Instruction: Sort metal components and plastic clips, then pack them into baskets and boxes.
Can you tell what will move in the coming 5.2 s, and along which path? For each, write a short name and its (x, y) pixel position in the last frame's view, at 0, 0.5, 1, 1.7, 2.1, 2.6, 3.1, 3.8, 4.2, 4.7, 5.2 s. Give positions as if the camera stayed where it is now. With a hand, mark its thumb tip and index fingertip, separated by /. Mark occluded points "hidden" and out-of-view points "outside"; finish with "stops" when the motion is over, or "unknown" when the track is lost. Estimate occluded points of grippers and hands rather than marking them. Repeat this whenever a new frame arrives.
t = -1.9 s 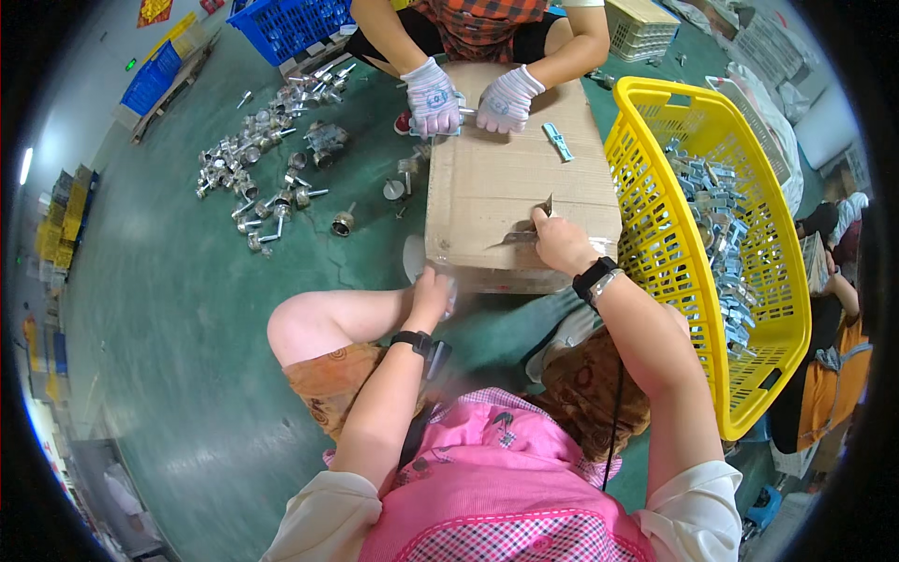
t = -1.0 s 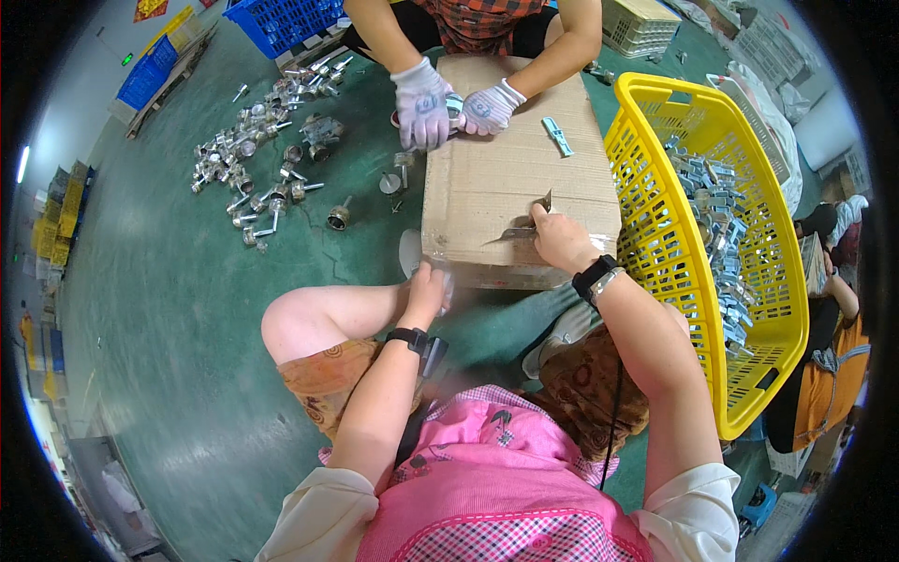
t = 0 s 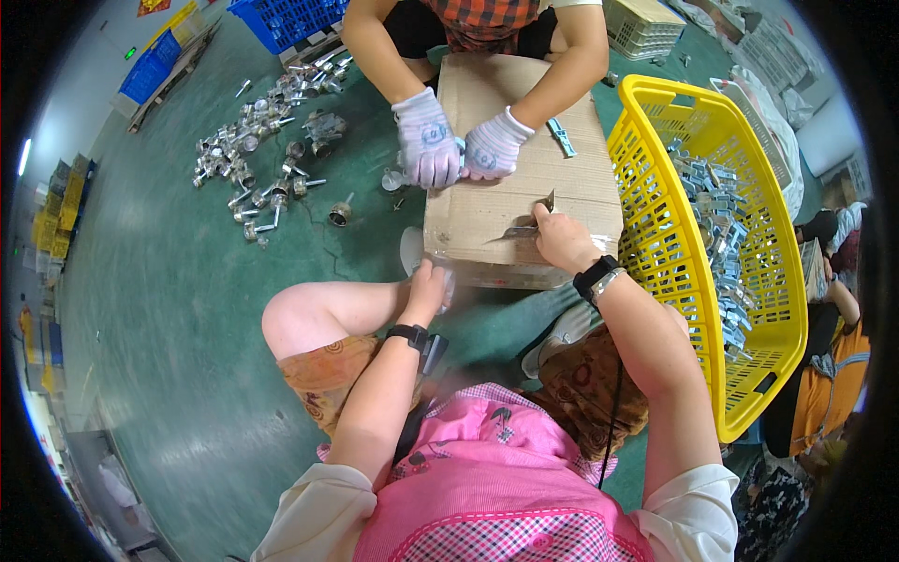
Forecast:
roll of clear tape: (445, 288) (446, 288) (425, 275) (439, 336) (442, 309) (448, 283) stops
metal scissors: (532, 222) (532, 221) (535, 223) (531, 221) (535, 221) (536, 223) (534, 223) (576, 217) (583, 219) stops
left hand: (439, 268)/(441, 269) (441, 268)/(443, 263) (410, 259)/(407, 242) (445, 325)/(428, 299) (447, 297)/(429, 281) (452, 266)/(446, 267) stops
right hand: (548, 232)/(544, 222) (549, 231)/(545, 222) (549, 232)/(546, 222) (545, 231)/(544, 219) (546, 232)/(546, 217) (547, 234)/(547, 220) (547, 234)/(545, 220) (589, 224)/(583, 215) (596, 224)/(593, 218) stops

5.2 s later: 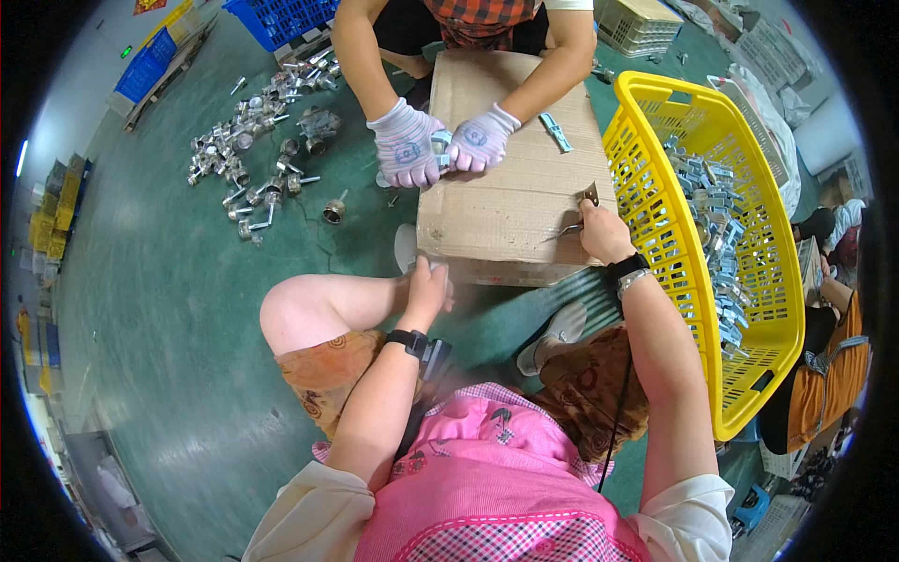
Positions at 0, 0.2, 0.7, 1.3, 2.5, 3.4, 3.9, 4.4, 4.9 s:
roll of clear tape: (439, 280) (439, 280) (438, 283) (419, 330) (449, 317) (463, 343) (460, 351) (450, 347) (456, 328)
metal scissors: (580, 216) (580, 217) (581, 216) hidden (452, 281) (465, 307) (495, 312) (597, 206) (588, 208)
right hand: (590, 222)/(589, 215) (591, 223)/(589, 215) (590, 222)/(587, 214) (589, 219)/(588, 212) (467, 285)/(458, 269) (474, 308)/(461, 297) (499, 309)/(487, 290) (588, 225)/(604, 204) (594, 223)/(603, 191)

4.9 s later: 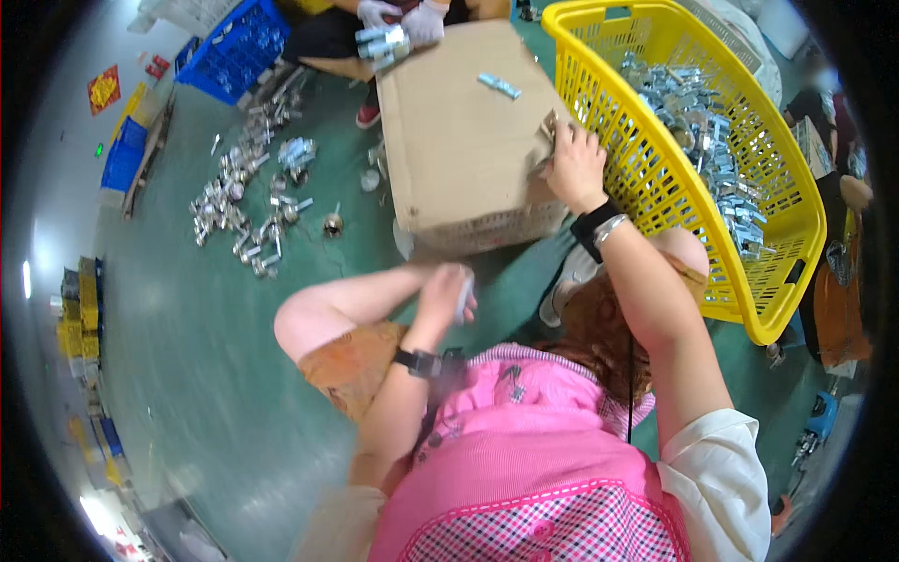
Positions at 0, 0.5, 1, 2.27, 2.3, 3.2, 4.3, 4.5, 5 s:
roll of clear tape: (461, 295) (447, 227) (457, 187) (446, 173) (446, 174) (446, 176) (446, 176) (446, 176) hidden
metal scissors: (548, 143) (551, 141) (510, 153) (501, 157) (502, 158) (514, 168) (514, 168) (514, 168) hidden
left hand: (463, 275)/(467, 274) (456, 212)/(452, 213) (468, 174)/(463, 174) (473, 189)/(447, 148) (474, 189)/(448, 147) (474, 241)/(490, 223) (443, 162)/(485, 161) (582, 189)/(612, 199) unknown
right hand: (560, 157)/(558, 123) (545, 167)/(543, 153) (498, 172)/(502, 163) (499, 160)/(504, 158) (500, 163)/(505, 162) (498, 290)/(498, 284) (666, 478)/(662, 472) outside outside

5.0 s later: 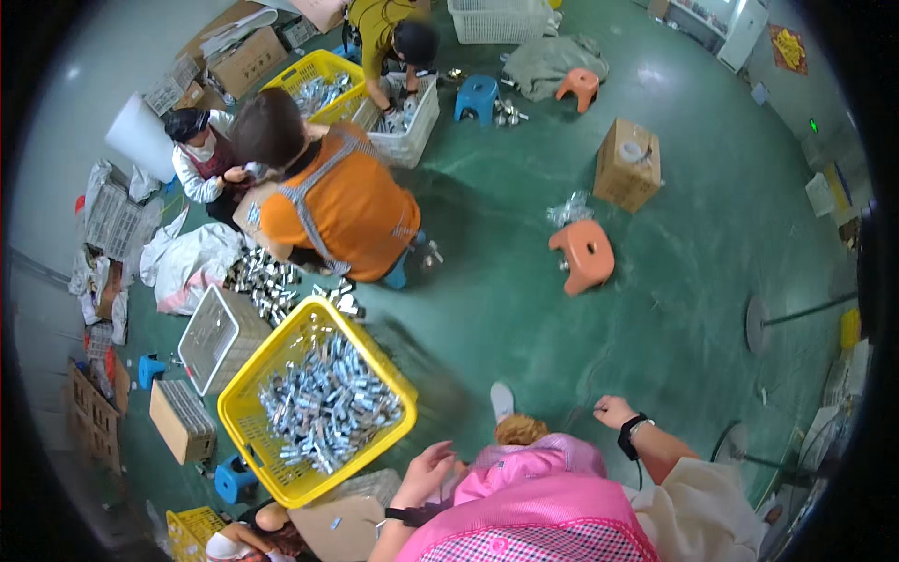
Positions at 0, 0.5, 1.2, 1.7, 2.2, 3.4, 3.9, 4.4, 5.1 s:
left hand: (451, 459)/(448, 443) (458, 270)/(456, 264) (445, 76)/(449, 80) (390, 60)/(395, 63) (356, 43)/(361, 47) (406, 125)/(406, 140) (397, 111)/(389, 120) (408, 131)/(416, 148) (397, 127)/(398, 131)
right hand: (594, 412)/(596, 406) (581, 285)/(583, 280) (563, 106)/(564, 105) (469, 72)/(467, 74) (416, 65)/(415, 70) (415, 127)/(407, 130) (417, 122)/(412, 121) (410, 132)/(406, 132) (403, 128)/(406, 129)

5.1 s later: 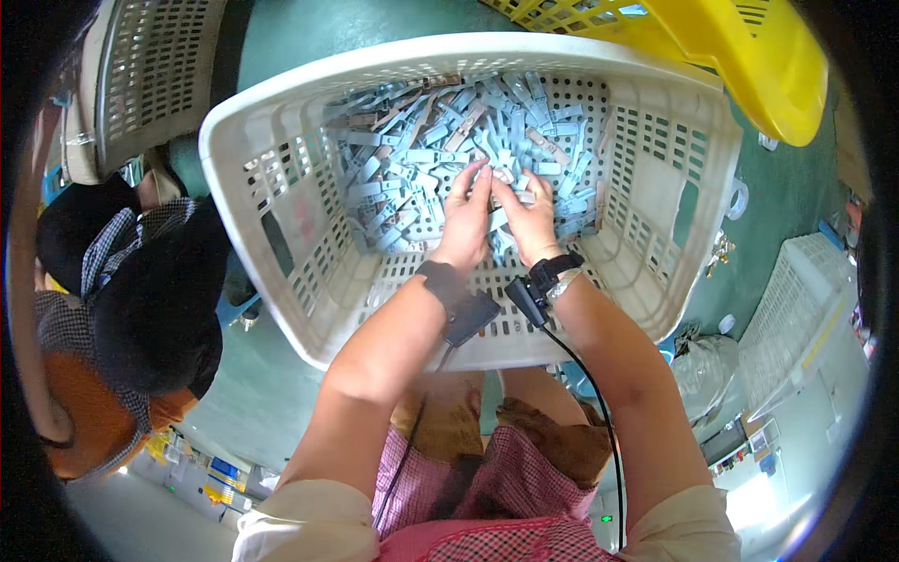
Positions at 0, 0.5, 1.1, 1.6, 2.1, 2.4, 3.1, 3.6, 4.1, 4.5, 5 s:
handful of light blue plastic clips: (501, 197) (556, 299) (278, 494) (166, 459) (105, 393) (89, 349) (87, 323) stops
left hand: (487, 172)/(486, 162) (501, 342)/(507, 280) (249, 521)/(252, 502) (164, 467)/(165, 457) (104, 403)/(105, 397) (86, 356)/(88, 350) (82, 331)/(85, 322) (93, 357)/(97, 349) (112, 464)/(124, 462) (171, 545)/(189, 541) (265, 551)/(292, 531)
right hand: (494, 185)/(513, 171) (540, 340)/(579, 272) (276, 502)/(272, 488) (163, 477)/(164, 468) (104, 405)/(106, 397) (86, 359)/(89, 353) (79, 330)/(84, 315) (102, 360)/(107, 346) (164, 431)/(170, 420) (223, 503)/(234, 491) (391, 552)/(435, 535)

